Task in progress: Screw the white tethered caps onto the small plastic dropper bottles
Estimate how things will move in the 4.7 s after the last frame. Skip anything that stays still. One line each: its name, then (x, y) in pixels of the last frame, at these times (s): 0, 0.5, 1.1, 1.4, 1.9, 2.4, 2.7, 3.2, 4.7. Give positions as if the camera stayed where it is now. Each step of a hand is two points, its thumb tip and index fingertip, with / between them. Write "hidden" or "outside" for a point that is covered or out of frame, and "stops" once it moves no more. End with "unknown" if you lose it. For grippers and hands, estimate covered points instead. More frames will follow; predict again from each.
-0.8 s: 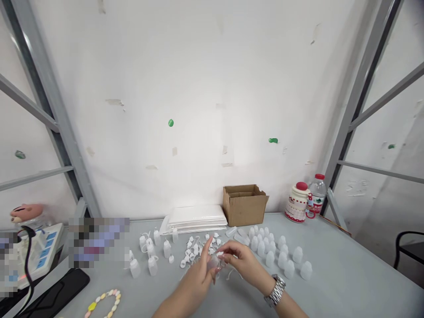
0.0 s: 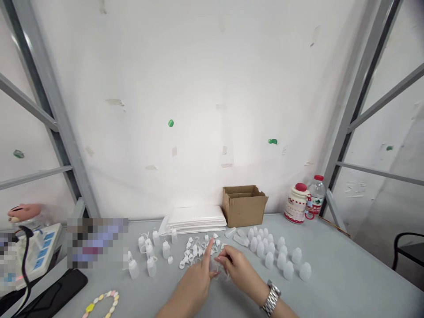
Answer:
small translucent dropper bottle: (213, 264) (213, 266) (206, 254) (207, 252) (209, 257) (206, 257) (211, 255) (213, 257) (213, 257)
white tethered cap: (219, 258) (219, 258) (209, 246) (209, 245) (214, 247) (213, 251) (217, 250) (220, 252) (220, 252)
left hand: (214, 270)/(212, 240) (220, 267)/(213, 242) (212, 252)/(211, 246) (214, 253)/(212, 249) (212, 249)/(216, 256) (209, 246)/(211, 251) (215, 253)/(216, 248) (216, 255)/(218, 254) (217, 256)/(218, 256)
right hand: (218, 255)/(221, 266) (220, 255)/(219, 261) (232, 233)/(226, 242) (224, 246)/(220, 243) (232, 236)/(232, 243) (230, 238)/(232, 248) (228, 239)/(230, 249) (229, 239)/(229, 251) (228, 241)/(230, 255)

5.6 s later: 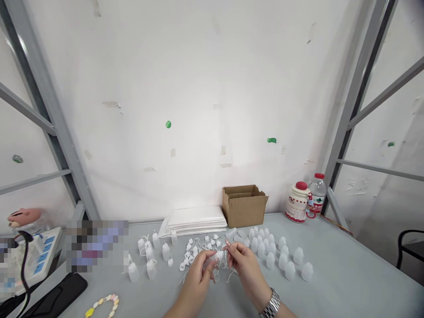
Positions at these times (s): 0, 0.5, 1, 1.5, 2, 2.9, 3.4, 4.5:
small translucent dropper bottle: (213, 259) (213, 261) (213, 263) (185, 236) (179, 243) stops
white tethered cap: (220, 254) (219, 257) (220, 257) (185, 227) (179, 236) stops
small translucent dropper bottle: (270, 261) (270, 261) (270, 261) (270, 261) (270, 261) (270, 261) (273, 262) (224, 250)
left hand: (216, 259)/(217, 258) (215, 259)/(217, 263) (218, 260)/(220, 264) (211, 268)/(216, 263) (201, 266)/(207, 260) (198, 265)/(205, 263) (201, 263)/(205, 262) (202, 258)/(205, 249)
right hand: (228, 242)/(229, 255) (225, 244)/(228, 256) (224, 246)/(226, 257) (185, 223)/(187, 226) (175, 237)/(180, 236) (270, 248)/(267, 244) (270, 259)/(271, 260) (221, 244)/(222, 250)

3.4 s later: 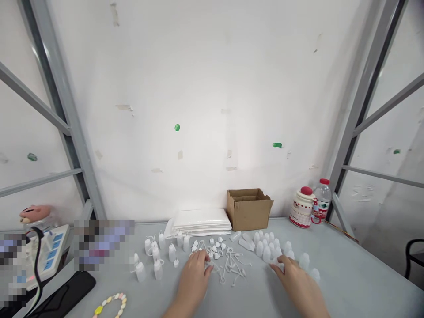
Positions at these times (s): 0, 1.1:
small translucent dropper bottle: (279, 267) (230, 253)
left hand: (207, 266)/(211, 264) (208, 261)/(210, 251)
right hand: (276, 263)/(276, 265) (227, 247)/(228, 252)

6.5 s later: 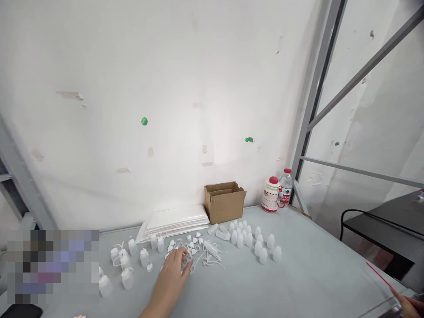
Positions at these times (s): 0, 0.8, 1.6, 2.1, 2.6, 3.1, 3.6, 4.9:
small translucent dropper bottle: (209, 247) (209, 247) (211, 242) (205, 244) (199, 250) stops
left hand: (188, 261)/(189, 257) (182, 255)/(188, 249) (178, 259)/(192, 249) (186, 253)/(190, 255) (185, 245)/(185, 239) (188, 246)/(186, 247) (187, 247)/(184, 244) (188, 247)/(192, 243)

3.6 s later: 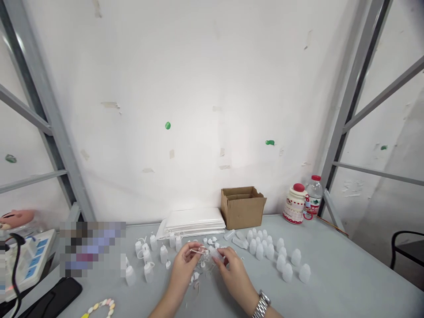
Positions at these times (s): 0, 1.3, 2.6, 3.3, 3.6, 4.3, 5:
small translucent dropper bottle: (216, 255) (213, 256) (209, 263) (208, 266) (210, 261) (210, 260) (210, 265)
left hand: (203, 250)/(200, 246) (205, 250)/(209, 246) (203, 255)/(214, 251) (205, 248)/(212, 249) (206, 250)/(212, 249) (202, 252)/(212, 246) (204, 254)/(213, 251)
right hand: (216, 257)/(214, 255) (215, 263)/(210, 254) (209, 268)/(208, 273) (211, 264)/(204, 269) (208, 265)/(206, 267) (214, 262)/(206, 268) (213, 267)/(206, 272)

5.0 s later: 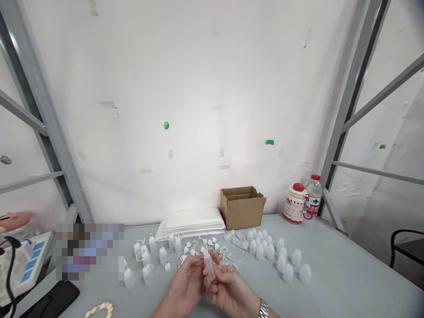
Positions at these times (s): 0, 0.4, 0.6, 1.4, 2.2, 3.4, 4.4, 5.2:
white tethered cap: (205, 254) (208, 250) (206, 249) (207, 253) (209, 255) (213, 260) (210, 260) (212, 257)
left hand: (204, 256)/(213, 253) (204, 254)/(214, 248) (203, 250)/(212, 242) (205, 254)/(212, 244) (208, 256)/(215, 247) (214, 265)/(218, 248) (208, 262)/(217, 253) (208, 263)/(218, 251)
right hand: (213, 269)/(205, 274) (217, 264)/(207, 270) (215, 262)/(207, 271) (207, 268)/(210, 266) (210, 267)/(214, 268) (207, 270)/(205, 264) (205, 274)/(203, 282) (204, 274)/(203, 280)

